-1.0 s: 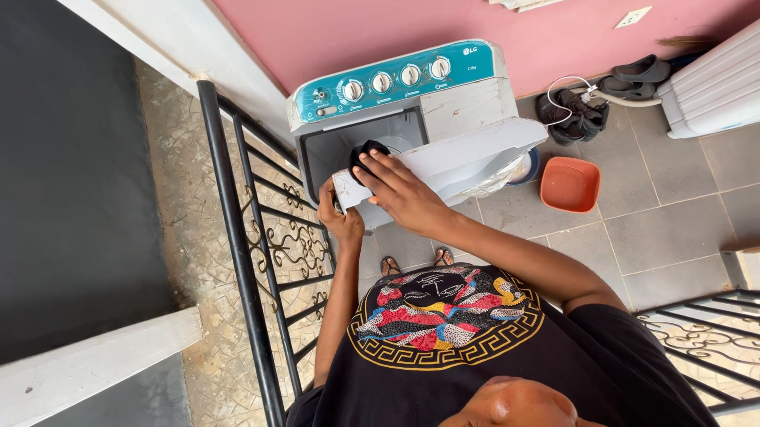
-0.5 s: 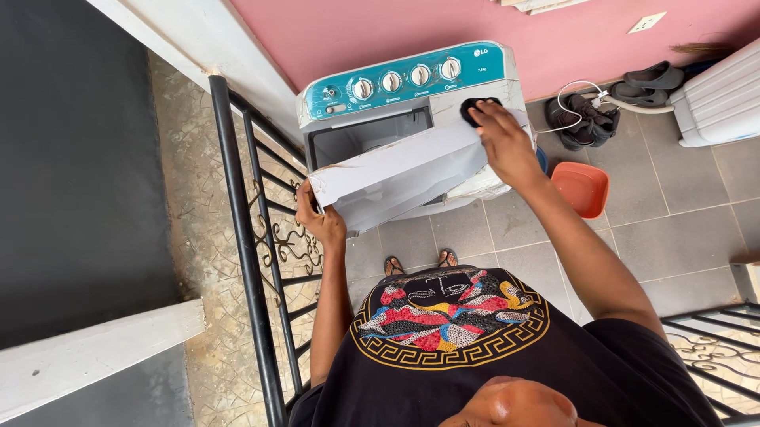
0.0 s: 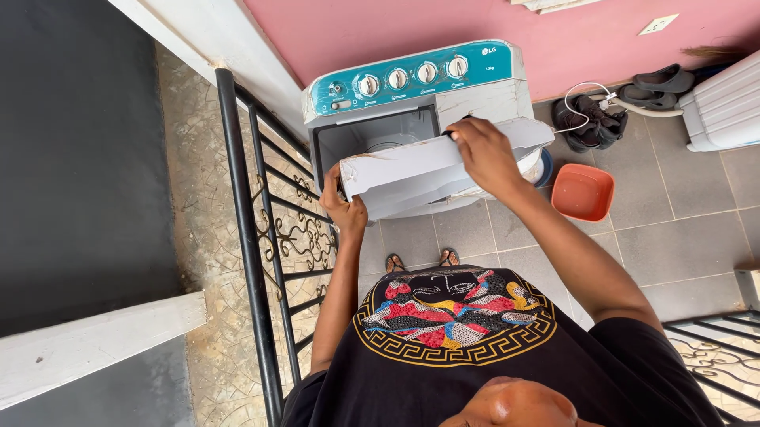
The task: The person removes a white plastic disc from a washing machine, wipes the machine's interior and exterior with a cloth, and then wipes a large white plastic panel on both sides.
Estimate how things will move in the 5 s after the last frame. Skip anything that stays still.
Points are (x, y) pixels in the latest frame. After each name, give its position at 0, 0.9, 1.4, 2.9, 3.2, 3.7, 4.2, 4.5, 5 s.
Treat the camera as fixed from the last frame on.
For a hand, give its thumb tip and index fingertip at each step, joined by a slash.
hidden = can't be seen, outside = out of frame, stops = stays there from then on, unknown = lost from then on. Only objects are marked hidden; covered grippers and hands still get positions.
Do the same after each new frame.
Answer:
large white plastic panel: (430, 168) (421, 158) (426, 140) (446, 142) (438, 163) (435, 173) (443, 164) (447, 160) (442, 154)
black cleaning cloth: (461, 126) (522, 106) (522, 166) hidden hidden hidden hidden hidden hidden
left hand: (350, 175)/(344, 162) (324, 173)/(319, 166) (310, 181)/(304, 167) (336, 174)/(331, 154) (354, 193)/(338, 184) (350, 212)/(345, 198) (354, 197)/(347, 189) (362, 197)/(349, 188) (355, 194)/(351, 199)
right hand: (456, 137)/(450, 129) (527, 116)/(522, 101) (551, 123)/(520, 148) (565, 132)/(546, 111) (547, 142)/(532, 124) (530, 137)/(525, 120) (551, 138)/(535, 120) (551, 137)/(535, 120) (552, 126)/(538, 118)

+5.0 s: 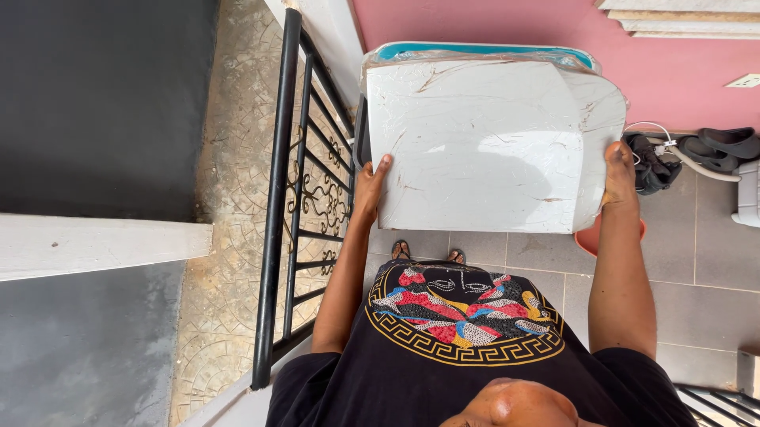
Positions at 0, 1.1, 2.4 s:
large white plastic panel: (489, 145) (492, 128) (507, 147)
black cleaning cloth: hidden (573, 83) (422, 88)
left hand: (390, 160)/(383, 167) (404, 159)/(406, 160) (406, 166)/(407, 183)
right hand: (613, 145)/(598, 136) (547, 100)/(587, 62) (411, 109)/(410, 69)

